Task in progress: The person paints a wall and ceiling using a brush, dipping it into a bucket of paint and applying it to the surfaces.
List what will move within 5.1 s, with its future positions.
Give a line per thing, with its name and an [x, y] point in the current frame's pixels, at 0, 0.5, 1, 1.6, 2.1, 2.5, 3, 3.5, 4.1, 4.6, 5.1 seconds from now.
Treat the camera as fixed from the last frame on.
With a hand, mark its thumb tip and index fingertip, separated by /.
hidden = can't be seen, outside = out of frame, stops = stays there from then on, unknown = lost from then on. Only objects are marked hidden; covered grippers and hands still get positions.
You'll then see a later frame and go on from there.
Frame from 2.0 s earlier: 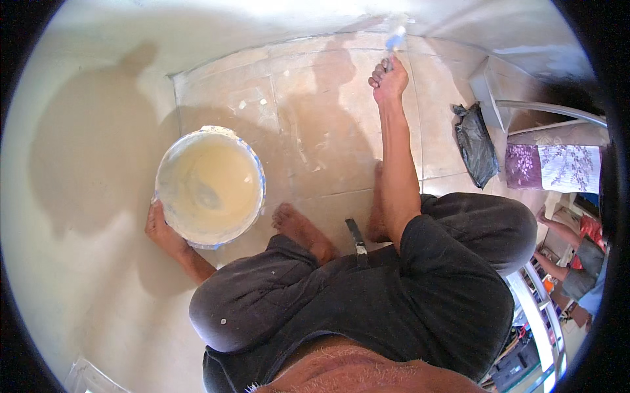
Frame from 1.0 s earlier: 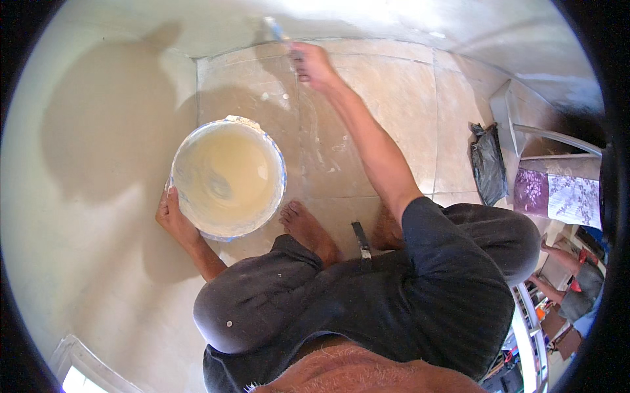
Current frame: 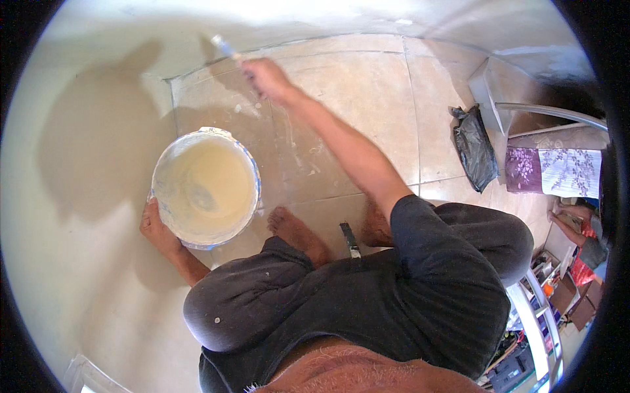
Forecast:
white and blue paint bucket: [206, 189] [217, 170] [221, 156] [236, 143] [240, 135] [246, 129] [247, 124] stops
blue paintbrush with red-tipped handle: [233, 55] [419, 40] [273, 117] [230, 132] [240, 130] [260, 81] [268, 142] [278, 74] [265, 97] [285, 113] [275, 142]
left hand: [153, 198]/[161, 190] [169, 161]/[169, 152] [173, 135]/[167, 123] [200, 92]/[200, 81] [205, 86]/[208, 83] [196, 94]/[202, 92] [186, 96]/[196, 93] [186, 99]/[196, 94] [195, 96]/[202, 92] stops
right hand: [240, 64]/[246, 80] [449, 52]/[438, 41] [303, 117]/[295, 100] [235, 133]/[231, 125] [247, 126]/[243, 123] [253, 91]/[267, 80] [268, 139]/[270, 129] [283, 92]/[280, 72] [278, 96]/[277, 88] [301, 112]/[293, 100] [291, 123]/[283, 122]

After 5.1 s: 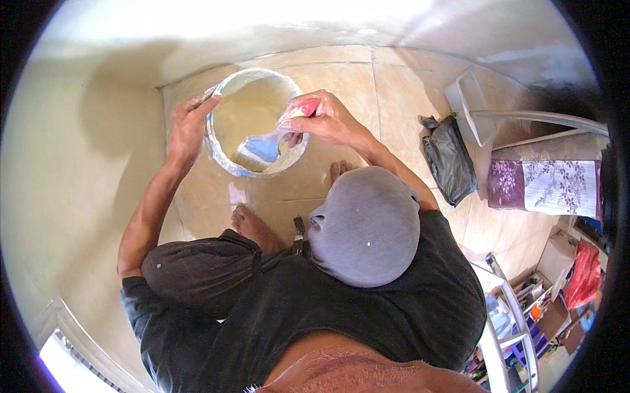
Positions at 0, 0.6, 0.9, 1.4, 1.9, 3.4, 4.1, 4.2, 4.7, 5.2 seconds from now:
white and blue paint bucket: [257, 123] [257, 122] [257, 120] [247, 123] [244, 124] [245, 125] [238, 126] stops
blue paintbrush with red-tipped handle: [275, 137] [274, 111] [302, 84] [333, 58] [419, 64] [391, 77] [389, 53] [423, 61] [359, 57] [380, 52]
left hand: [217, 98]/[222, 95] [214, 99]/[218, 95] [215, 97]/[222, 97] [199, 104]/[208, 101] [195, 105]/[205, 101] [198, 104]/[205, 107] [192, 108]/[201, 107] stops
right hand: [287, 124]/[282, 123] [287, 110]/[281, 103] [310, 91]/[306, 77] [340, 70]/[342, 60] [419, 73]/[420, 70] [405, 97]/[398, 91] [394, 68]/[397, 60] [424, 76]/[427, 69] [360, 72]/[361, 66] [383, 66]/[383, 59]

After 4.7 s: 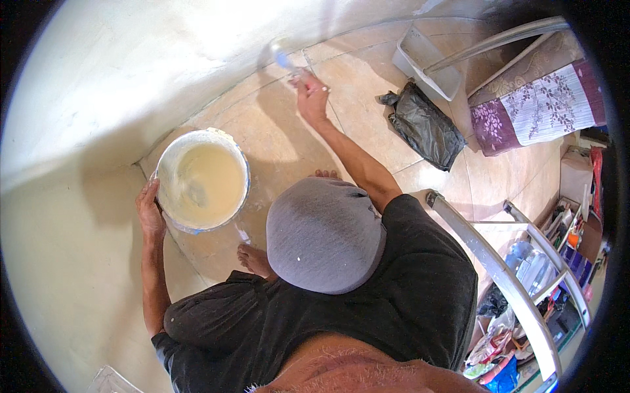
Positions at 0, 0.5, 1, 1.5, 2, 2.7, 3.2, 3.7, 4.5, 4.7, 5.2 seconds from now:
blue paintbrush with red-tipped handle: [289, 67] [307, 53] [343, 39] [244, 87] [370, 36] [280, 60] [289, 59] [298, 58] [268, 79] [284, 63] [376, 42]
right hand: [297, 81]/[295, 75] [316, 65]/[313, 57] [345, 53]/[347, 51] [259, 93]/[255, 87] [368, 49]/[369, 48] [298, 70]/[293, 62] [366, 44]/[370, 42] [312, 70]/[305, 64] [286, 82]/[283, 73] [301, 67]/[297, 60] [382, 51]/[384, 49]

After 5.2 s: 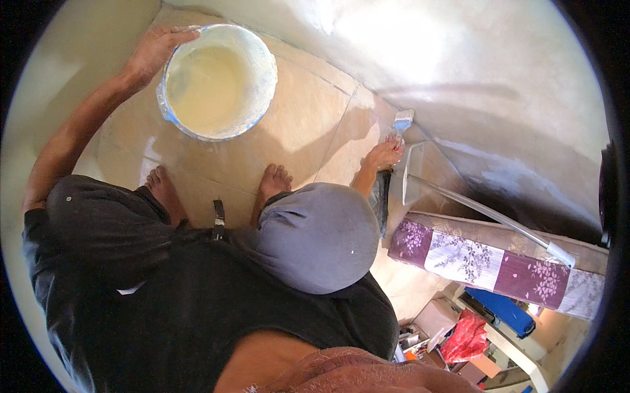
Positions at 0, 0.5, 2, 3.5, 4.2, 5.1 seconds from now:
white and blue paint bucket: [218, 83] [223, 84] [212, 94] [216, 79] [211, 80] [205, 78]
blue paintbrush with red-tipped handle: [400, 129] [341, 81] [230, 102] [338, 69] [398, 110] [378, 86]
left hand: [196, 35]/[199, 38] [216, 35]/[214, 38] [198, 26]/[207, 28] [189, 32]/[193, 37] [182, 32]/[188, 38] [177, 33]/[184, 36]
right hand: [396, 137]/[397, 137] [359, 105]/[359, 86] [258, 95]/[248, 101] [339, 86]/[345, 75] [389, 120]/[395, 118] [373, 102]/[380, 98]

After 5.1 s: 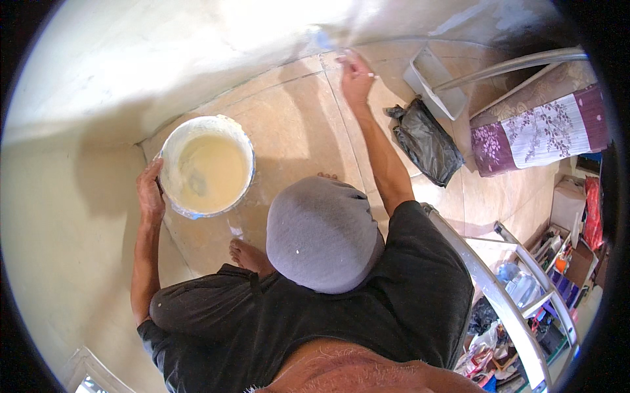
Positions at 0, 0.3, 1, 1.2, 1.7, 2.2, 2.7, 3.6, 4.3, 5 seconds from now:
blue paintbrush with red-tipped handle: [330, 46] [393, 47] [322, 49] [388, 43] [296, 62] [394, 43] [298, 63] [224, 166] [215, 135] [188, 149]
left hand: [159, 162]/[167, 157] [159, 159]/[168, 153] [158, 158]/[167, 152] [158, 159]/[167, 152] [155, 156]/[166, 150] [157, 156]/[168, 149] [171, 150]/[175, 149] [175, 142]/[181, 140] [168, 144]/[175, 142] [160, 153]/[170, 147]
right hand: [341, 61]/[342, 52] [388, 61]/[390, 57] [334, 61]/[335, 52] [388, 58]/[392, 54] [306, 80]/[307, 70] [393, 56]/[398, 51] [306, 77]/[309, 67] [233, 150]/[227, 158] [225, 137]/[223, 132] [200, 137]/[209, 144]

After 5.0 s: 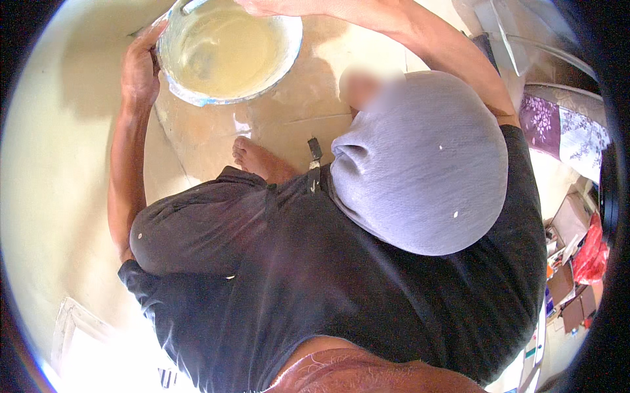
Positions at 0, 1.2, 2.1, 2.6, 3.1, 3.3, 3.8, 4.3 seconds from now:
blue paintbrush with red-tipped handle: [202, 3] outside outside outside outside outside outside outside

